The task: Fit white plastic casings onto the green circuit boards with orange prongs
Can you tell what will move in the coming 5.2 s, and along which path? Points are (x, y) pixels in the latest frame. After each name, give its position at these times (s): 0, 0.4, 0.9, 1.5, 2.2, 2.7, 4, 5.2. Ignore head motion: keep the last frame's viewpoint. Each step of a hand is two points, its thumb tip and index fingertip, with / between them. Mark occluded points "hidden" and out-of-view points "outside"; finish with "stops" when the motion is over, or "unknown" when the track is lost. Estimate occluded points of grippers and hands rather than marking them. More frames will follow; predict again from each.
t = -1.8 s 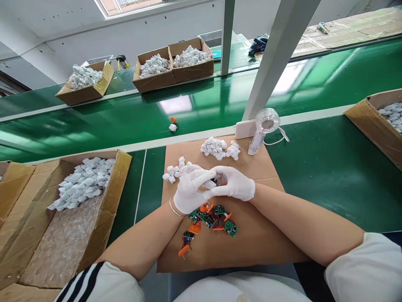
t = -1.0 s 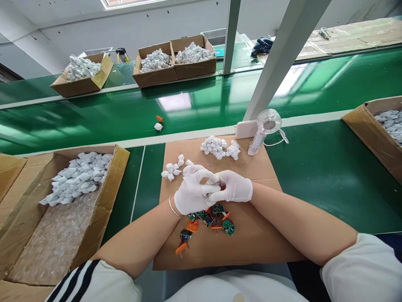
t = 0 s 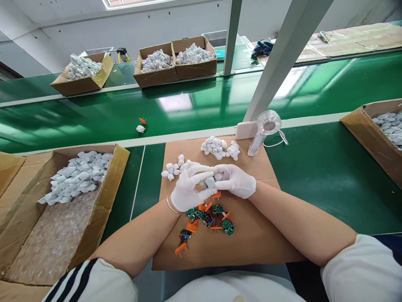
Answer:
green circuit board with orange prongs: (213, 186) (211, 186) (211, 185) (210, 176) (178, 116) (121, 125) stops
white plastic casing: (210, 181) (210, 182) (210, 183) (210, 175) (173, 121) (115, 129) stops
green circuit board with orange prongs: (217, 209) (217, 209) (217, 209) (217, 209) (217, 209) (217, 209) (217, 209) (206, 174)
white plastic casing: hidden hidden hidden hidden hidden (226, 154) (215, 162) (216, 163)
left hand: (217, 187)/(215, 176) (216, 185)/(216, 180) (219, 192)/(217, 181) (210, 180)/(208, 173) (183, 115)/(179, 122) (188, 167)/(189, 158) (200, 171)/(202, 169) (209, 179)/(209, 168)
right hand: (214, 187)/(206, 177) (213, 188)/(208, 182) (213, 187)/(211, 185) (214, 174)/(210, 167) (218, 165)/(212, 152) (221, 154)/(218, 152) (213, 165)/(213, 157) (216, 161)/(214, 162)

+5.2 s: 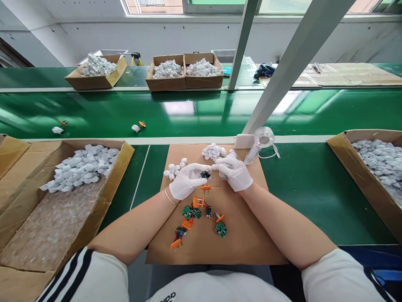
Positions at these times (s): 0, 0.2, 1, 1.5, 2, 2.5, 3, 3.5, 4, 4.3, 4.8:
green circuit board with orange prongs: (205, 176) (203, 175) (206, 177) (209, 181) (209, 183) (208, 182) (207, 183) (208, 185) (208, 186) stops
white plastic casing: (215, 167) (214, 165) (212, 173) (212, 177) (211, 178) (211, 178) (210, 179) (211, 180) (211, 181) (210, 183) (209, 186)
left hand: (208, 180)/(209, 171) (207, 180)/(202, 172) (208, 182)/(207, 170) (211, 183)/(210, 175) (213, 186)/(209, 179) (213, 184)/(210, 174) (211, 187)/(210, 175) (212, 190)/(210, 180) (212, 190)/(212, 180) (209, 188)/(212, 182) (212, 192)/(213, 186)
right hand: (216, 165)/(214, 166) (215, 169)/(215, 166) (214, 178)/(212, 173) (211, 178)/(214, 182) (211, 180)/(210, 176) (209, 181)/(211, 175) (212, 182)/(208, 174) (210, 188)/(205, 178) (213, 187)/(207, 180) (212, 190)/(206, 179) (209, 194)/(209, 188)

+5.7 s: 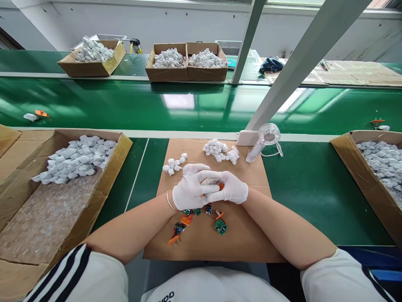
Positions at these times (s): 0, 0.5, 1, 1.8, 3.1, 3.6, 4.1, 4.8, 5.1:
left hand: (214, 192)/(216, 190) (213, 187)/(212, 180) (213, 184)/(213, 180) (215, 196)/(218, 183) (217, 207)/(209, 198) (215, 199)/(213, 197) (211, 194)/(213, 195) (212, 193)/(212, 195) (214, 188)/(212, 188)
right hand: (208, 203)/(200, 187) (213, 188)/(207, 180) (210, 187)/(201, 183) (213, 194)/(214, 182) (214, 205)/(209, 197) (209, 207)/(204, 198) (205, 208)/(208, 198) (205, 206)/(202, 196) (205, 199)/(202, 192)

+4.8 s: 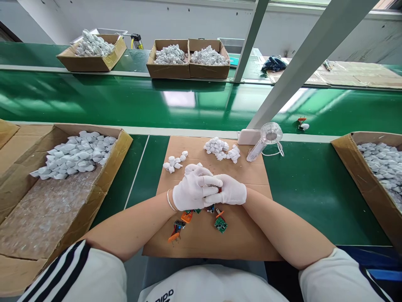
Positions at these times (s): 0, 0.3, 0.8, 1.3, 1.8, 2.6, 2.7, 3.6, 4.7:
left hand: (212, 191)/(213, 193) (215, 187)/(213, 186) (216, 197)/(219, 183) (219, 201)/(220, 185) (218, 194)/(220, 182) (213, 188)/(215, 184) (212, 186)/(214, 185) (214, 184)/(215, 179) (213, 199)/(212, 190)
right hand: (205, 204)/(202, 194) (205, 197)/(202, 190) (220, 189)/(215, 180) (220, 198)/(217, 186) (218, 196)/(220, 183) (214, 193)/(223, 182) (213, 191)/(224, 182) (215, 187)/(224, 180) (212, 197)/(209, 195)

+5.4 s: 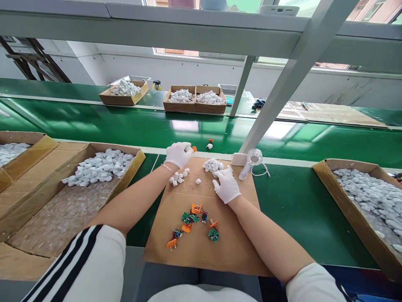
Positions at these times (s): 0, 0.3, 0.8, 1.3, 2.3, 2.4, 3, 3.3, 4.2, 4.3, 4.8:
green circuit board with orange prongs: (192, 149) (184, 143) (161, 133) stops
white plastic casing: (187, 151) (177, 146) (156, 135) stops
green circuit board with orange prongs: (204, 217) (204, 217) (204, 217) (204, 217) (204, 217) (204, 217) (204, 217) (204, 217) (203, 183) (204, 182) (207, 182)
left hand: (190, 150)/(190, 147) (186, 145)/(184, 144) (201, 187)/(203, 187) (199, 182)/(206, 182) (195, 187)/(204, 185) (195, 185)/(205, 182) (207, 183)/(208, 176) (208, 186)/(210, 183) (208, 186)/(209, 181) (208, 185)/(208, 176) (207, 182)/(209, 178)
right hand: (215, 181)/(214, 175) (216, 183)/(215, 173) (216, 182)/(214, 178) (215, 181)/(215, 182) (219, 181)/(219, 184) (219, 181)/(217, 182) (212, 183)/(213, 179) (209, 187)/(210, 180) (215, 177)/(216, 176) (216, 177)/(215, 173) (215, 178)/(217, 177)

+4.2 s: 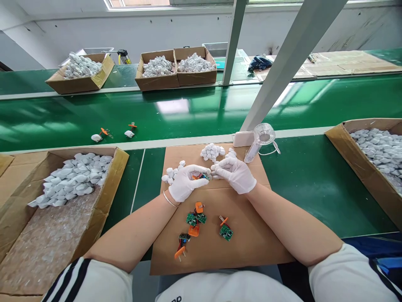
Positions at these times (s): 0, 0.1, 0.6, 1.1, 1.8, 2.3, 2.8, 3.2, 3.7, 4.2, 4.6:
green circuit board with orange prongs: (202, 177) (203, 176) (207, 176) (204, 174) (210, 183) (212, 189) (212, 186) (210, 182) (210, 186) (209, 187) (212, 190)
white plastic casing: (214, 169) (215, 169) (215, 170) (215, 171) (218, 172) (219, 174) (218, 175) (216, 178) (214, 182) (214, 184) (217, 186)
left hand: (210, 181)/(210, 173) (209, 179)/(208, 168) (207, 177)/(209, 171) (207, 177)/(207, 164) (211, 188)/(211, 180) (211, 192)/(213, 186) (213, 191)/(212, 184) (212, 188)/(210, 180) (212, 187)/(211, 184) (214, 194)/(211, 182) (217, 196)/(218, 185)
right hand: (217, 170)/(218, 167) (218, 169)/(216, 163) (218, 170)/(218, 168) (216, 177)/(215, 168) (218, 178)/(218, 169) (221, 182)/(228, 173) (220, 181)/(215, 173) (218, 189)/(217, 183) (215, 187)/(215, 184) (214, 188)/(219, 179) (215, 193)/(217, 181)

